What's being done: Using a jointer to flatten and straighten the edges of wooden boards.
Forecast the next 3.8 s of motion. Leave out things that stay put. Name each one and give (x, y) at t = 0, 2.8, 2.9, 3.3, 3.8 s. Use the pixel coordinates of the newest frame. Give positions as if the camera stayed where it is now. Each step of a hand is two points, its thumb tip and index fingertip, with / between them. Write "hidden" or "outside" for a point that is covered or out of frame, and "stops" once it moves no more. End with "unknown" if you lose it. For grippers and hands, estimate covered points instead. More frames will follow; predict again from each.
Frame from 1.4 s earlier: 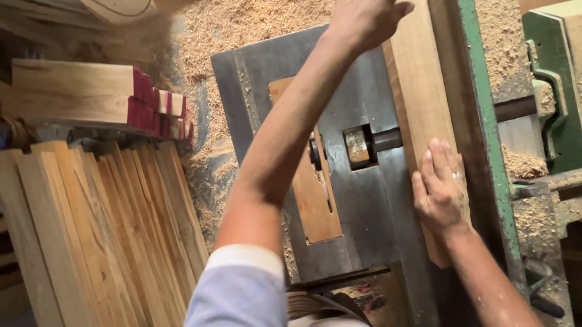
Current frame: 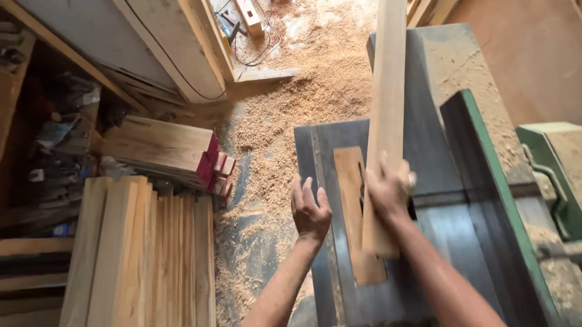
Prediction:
long pale wooden board: (388, 109) (471, 260) (458, 238) (454, 136) (432, 166)
left hand: (322, 192)/(306, 181) (463, 189)/(470, 121) unknown
right hand: (369, 173)/(384, 152) outside outside (440, 222)/(460, 198) (413, 293)/(437, 267)

